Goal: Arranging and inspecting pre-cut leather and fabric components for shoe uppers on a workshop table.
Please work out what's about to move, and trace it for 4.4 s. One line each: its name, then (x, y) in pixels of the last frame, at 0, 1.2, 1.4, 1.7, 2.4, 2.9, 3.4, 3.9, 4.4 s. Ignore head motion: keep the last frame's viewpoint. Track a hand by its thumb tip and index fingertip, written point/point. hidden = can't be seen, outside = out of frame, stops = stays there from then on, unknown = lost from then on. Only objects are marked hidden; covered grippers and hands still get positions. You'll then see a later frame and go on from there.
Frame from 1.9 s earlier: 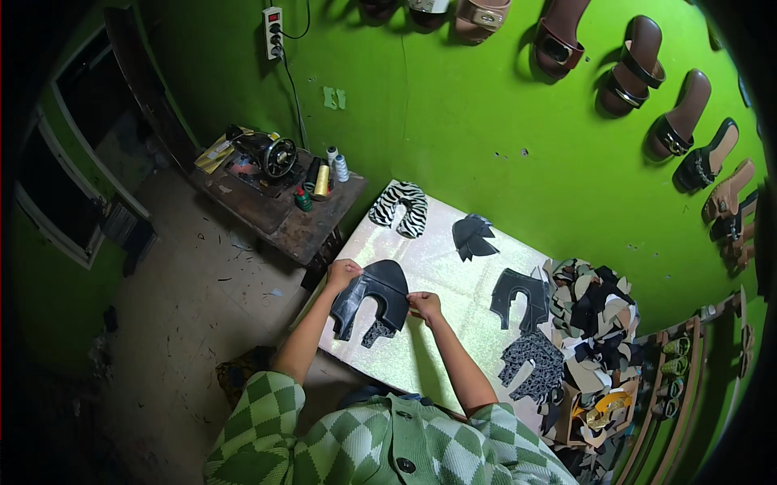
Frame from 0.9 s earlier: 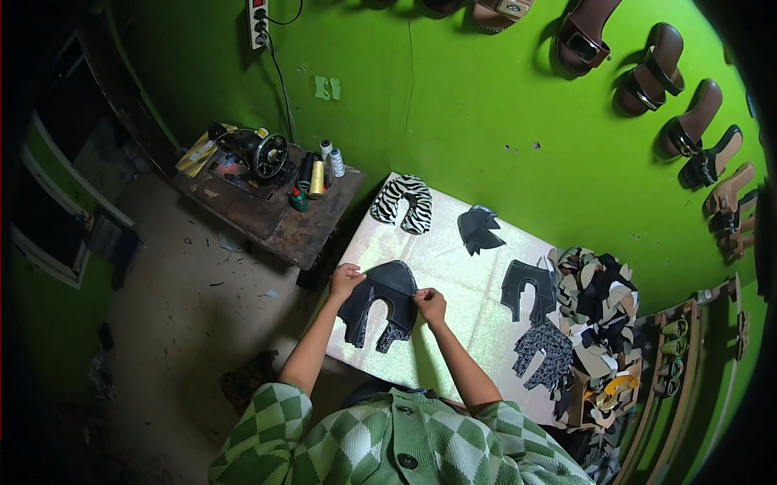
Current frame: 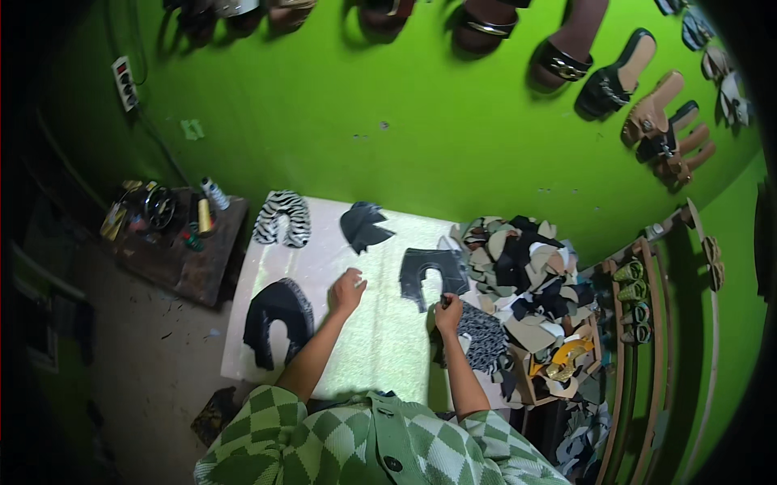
black U-shaped leather piece: (433, 261) (386, 315) stops
black leather toe cap: (354, 234) (354, 234) (354, 234) (354, 234) (359, 234) (394, 299) (397, 295) (392, 298) (391, 298)
left hand: (367, 282)/(361, 273) (355, 331)/(346, 326) (360, 306)/(349, 299) (357, 260)/(347, 256) (353, 254)/(351, 252) (371, 294)/(372, 292) (374, 300)/(372, 295) (371, 304)/(366, 298) (369, 304)/(363, 298)
right hand: (443, 305)/(451, 297) (417, 339)/(423, 331) (421, 323)/(428, 313) (397, 285)/(400, 273) (400, 283)/(408, 267) (411, 307)/(410, 300) (412, 306)/(413, 307) stops

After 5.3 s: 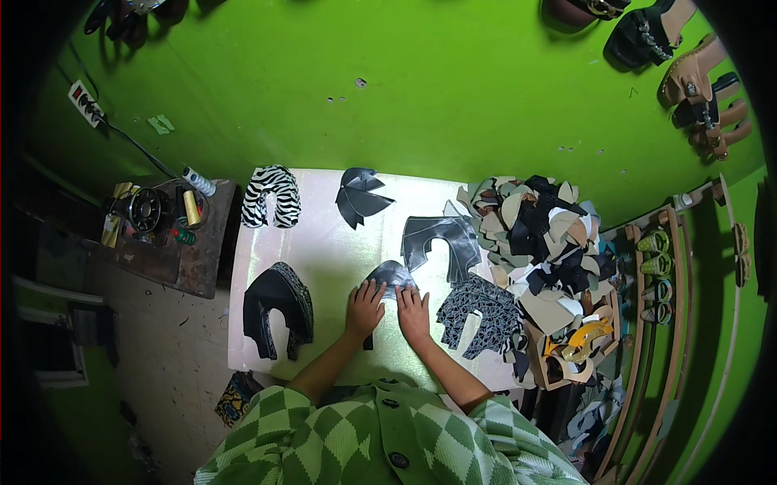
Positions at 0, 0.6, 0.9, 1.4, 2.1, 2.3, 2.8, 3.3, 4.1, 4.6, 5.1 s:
black U-shaped leather piece: (388, 296) (388, 296) (388, 296) (388, 296) (387, 292) (388, 293) (336, 290) (271, 302) stops
black leather toe cap: (390, 274) (390, 274) (390, 274) (390, 274) (388, 273) (389, 273) (338, 269) (268, 284) stops
left hand: (383, 304)/(384, 284) (383, 298)/(388, 281) (378, 298)/(385, 281) (363, 298)/(370, 279) (372, 281)/(361, 276) (373, 282)/(362, 277) (322, 277)/(316, 271) (261, 286)/(252, 277) (264, 288)/(254, 277) (291, 272)/(284, 261) (394, 264)/(386, 255)
right hand: (403, 306)/(400, 286) (399, 299)/(398, 281) (407, 296)/(401, 282) (430, 299)/(419, 284) (409, 286)/(419, 283) (409, 286)/(419, 284) (370, 279)/(373, 278) (305, 291)/(309, 287) (310, 294)/(315, 288) (375, 277)/(384, 268) (457, 261)/(472, 248)

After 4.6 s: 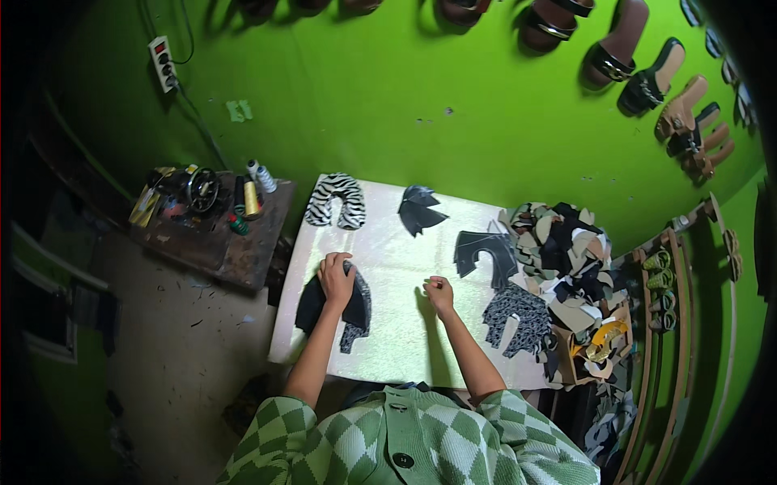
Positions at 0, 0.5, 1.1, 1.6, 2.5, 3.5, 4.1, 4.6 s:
black U-shaped leather piece: (486, 244) (482, 246) (477, 247) (481, 242) (440, 300) stops
black leather toe cap: hidden (424, 219) (424, 219) (424, 219) (424, 219) (419, 218) (442, 249) (440, 281)
left hand: (353, 270)/(349, 259) (441, 274)/(435, 266) (444, 269)/(436, 268) (448, 249)/(443, 246) (407, 320)/(400, 318) (405, 254)/(403, 239) (425, 273)/(423, 268) (420, 288)/(419, 283)
right hand: (424, 285)/(431, 278) (494, 276)/(505, 265) (491, 277)/(499, 272) (486, 272)/(496, 269) (462, 321)/(469, 314) (431, 233)/(433, 215) (439, 258)/(443, 261) (458, 286)/(458, 287)

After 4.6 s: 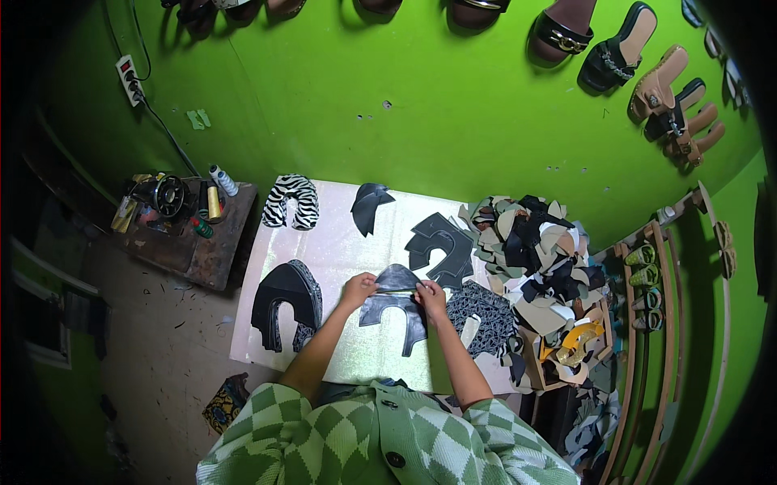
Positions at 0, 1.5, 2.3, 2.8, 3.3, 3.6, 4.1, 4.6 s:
left hand: (378, 286)/(377, 282) (378, 308)/(381, 297) (386, 310)/(389, 297) (383, 312)/(390, 297) (382, 310)/(388, 299) (375, 290)/(369, 283) (374, 299)/(364, 293) (375, 300)/(366, 294)
right hand: (417, 284)/(418, 285) (412, 309)/(408, 297) (407, 313)/(400, 297) (407, 313)/(401, 296) (409, 314)/(400, 299) (417, 296)/(423, 292) stops

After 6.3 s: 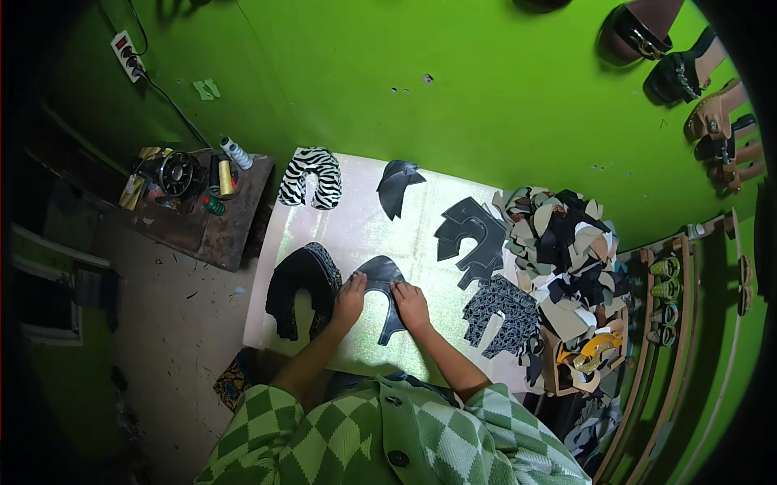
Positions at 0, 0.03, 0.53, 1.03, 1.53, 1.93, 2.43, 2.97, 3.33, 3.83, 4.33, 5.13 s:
black U-shaped leather piece: (472, 230) (472, 230) (472, 230) (469, 232) (473, 228) (475, 231) (442, 283) (442, 290) stops
black leather toe cap: (391, 199) (391, 199) (391, 199) (391, 199) (391, 199) (391, 199) (391, 199) (391, 199) (392, 199) (412, 200) (446, 272) (444, 275)
left hand: (362, 285)/(364, 276) (361, 285)/(363, 276) (366, 267)/(367, 264) (428, 236)/(425, 221) (442, 224)/(439, 219) (443, 229)/(443, 226) (405, 288)/(401, 284) (395, 264)/(391, 252) (395, 222)/(378, 209) (399, 221)/(392, 214) (422, 278)/(422, 271) (419, 279)/(414, 272)
right hand: (398, 297)/(394, 284) (398, 297)/(393, 284) (452, 275)/(449, 264) (486, 254)/(496, 253) (491, 252)/(498, 246) (478, 252)/(509, 238) (465, 297)/(471, 291) (468, 284)/(474, 272) (438, 247)/(443, 234) (443, 253)/(453, 236) (461, 286)/(464, 282) (462, 286)/(467, 284)

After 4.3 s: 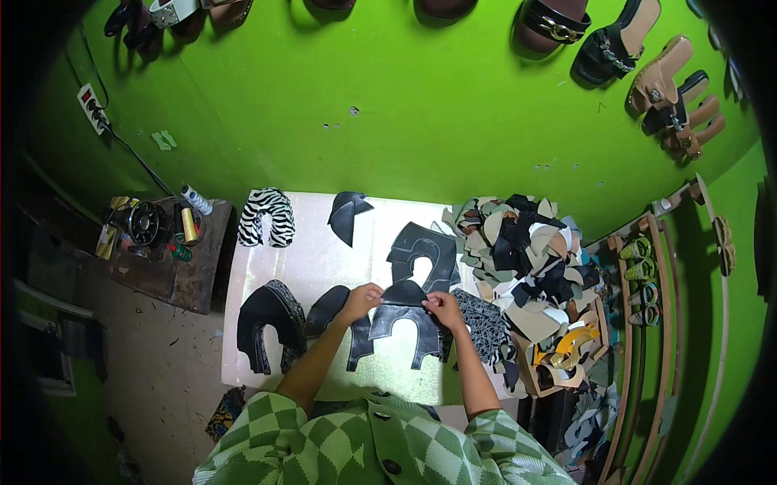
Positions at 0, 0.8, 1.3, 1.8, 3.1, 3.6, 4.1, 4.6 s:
left hand: (383, 301)/(382, 294) (382, 302)/(376, 297) (381, 302)/(380, 297) (396, 328)/(398, 307) (398, 321)/(396, 302) (389, 305)/(378, 298) (387, 306)/(376, 300) (381, 306)/(371, 300)
right hand: (423, 304)/(426, 300) (426, 304)/(430, 301) (426, 305)/(430, 296) (413, 324)/(412, 306) (427, 318)/(427, 305) (417, 306)/(432, 304) (422, 308)/(432, 307) (424, 307)/(431, 306)

